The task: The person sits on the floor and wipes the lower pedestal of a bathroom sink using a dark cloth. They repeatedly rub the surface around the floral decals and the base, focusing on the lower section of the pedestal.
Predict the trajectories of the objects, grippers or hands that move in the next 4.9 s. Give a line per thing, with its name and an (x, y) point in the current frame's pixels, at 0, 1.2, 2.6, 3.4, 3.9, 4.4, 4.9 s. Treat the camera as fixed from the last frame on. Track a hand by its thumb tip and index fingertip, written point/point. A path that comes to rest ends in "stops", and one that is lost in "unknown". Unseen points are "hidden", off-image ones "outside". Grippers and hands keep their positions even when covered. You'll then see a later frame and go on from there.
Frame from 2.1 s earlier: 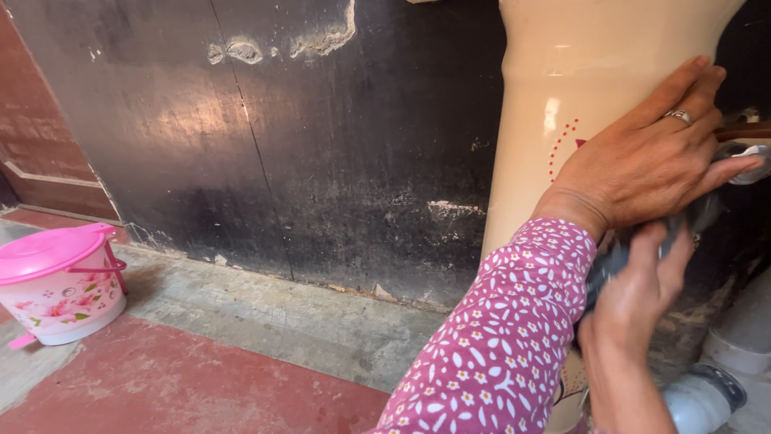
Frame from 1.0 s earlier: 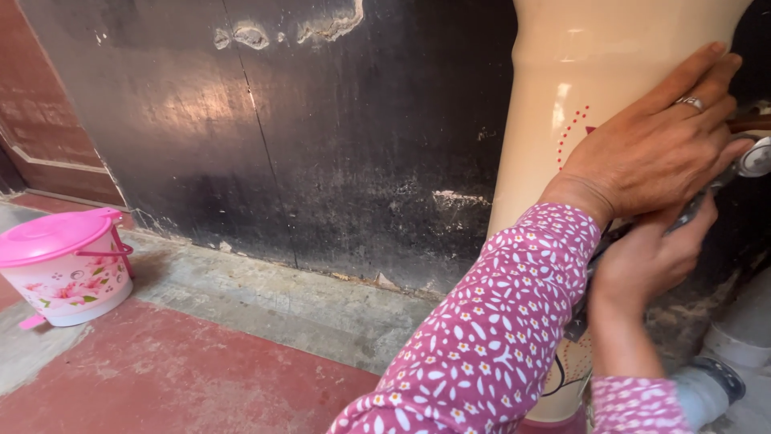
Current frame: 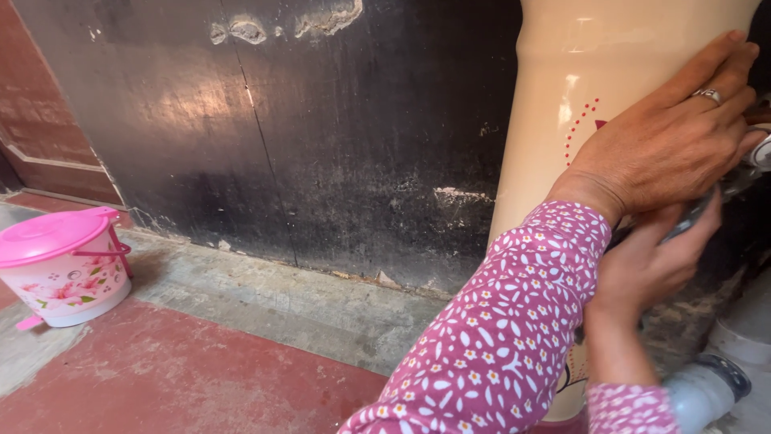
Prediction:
dark grey patterned cloth: (683, 222) (657, 263) (605, 337) (616, 371) (610, 301) (622, 344) (596, 352)
left hand: (757, 141)/(719, 102) (754, 141)/(714, 108) (692, 210)/(682, 188) (685, 200)/(683, 171) (684, 199)/(680, 177) (688, 201)/(685, 180) (692, 203)/(688, 184)
right hand: (669, 204)/(701, 191) (660, 259)/(669, 246) (655, 277)/(645, 266) (627, 280)/(607, 278) (657, 263)/(660, 246) (637, 251)/(623, 252) (637, 314)/(636, 303)

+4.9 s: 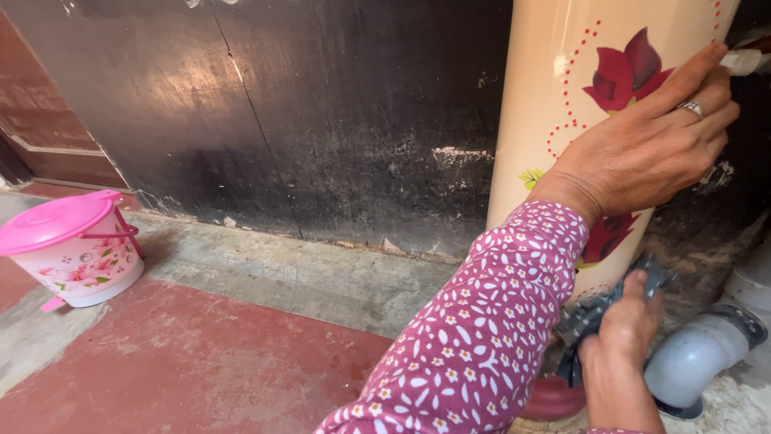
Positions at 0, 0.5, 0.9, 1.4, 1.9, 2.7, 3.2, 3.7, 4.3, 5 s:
dark grey patterned cloth: (599, 311) (642, 238) (638, 279) (675, 216) (606, 312) (653, 249) (617, 286) (607, 324) (592, 313) (626, 320)
left hand: (697, 146)/(694, 125) (694, 142)/(687, 121) (698, 147)/(689, 129) (692, 144)/(687, 122) (700, 137)/(700, 106) (703, 142)/(694, 122) (661, 236)/(694, 202) (654, 237)/(663, 202) (654, 238)/(668, 197) (655, 231)/(666, 196)
right hand: (640, 271)/(640, 260) (610, 236)/(668, 227) (637, 281)/(636, 279) (656, 209)/(690, 200) (641, 282)/(630, 285) (626, 255)/(675, 244) (695, 213)/(669, 216) (643, 236)/(631, 242) (650, 261)/(642, 240) (654, 237)/(646, 231)

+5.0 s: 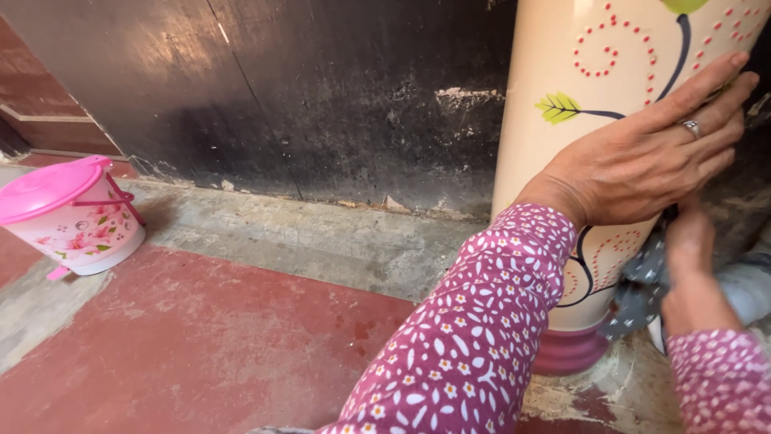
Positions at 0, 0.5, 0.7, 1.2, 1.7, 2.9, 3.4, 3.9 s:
dark grey patterned cloth: (641, 277) (619, 248) (628, 254) (615, 297) (616, 246) (648, 237) (632, 259) (622, 263)
left hand: (687, 169)/(704, 126) (690, 160)/(695, 122) (693, 163)/(696, 119) (682, 153)/(686, 118) (688, 152)/(707, 108) (690, 150)/(728, 109) (684, 145)/(725, 107) (695, 146)/(719, 114)
right hand: (676, 187)/(668, 182) (716, 177)/(690, 152) (718, 176)/(711, 141) (639, 227)/(617, 228) (694, 182)/(696, 150) (616, 245)/(672, 231) (613, 257)/(661, 243) (584, 270)/(653, 255)

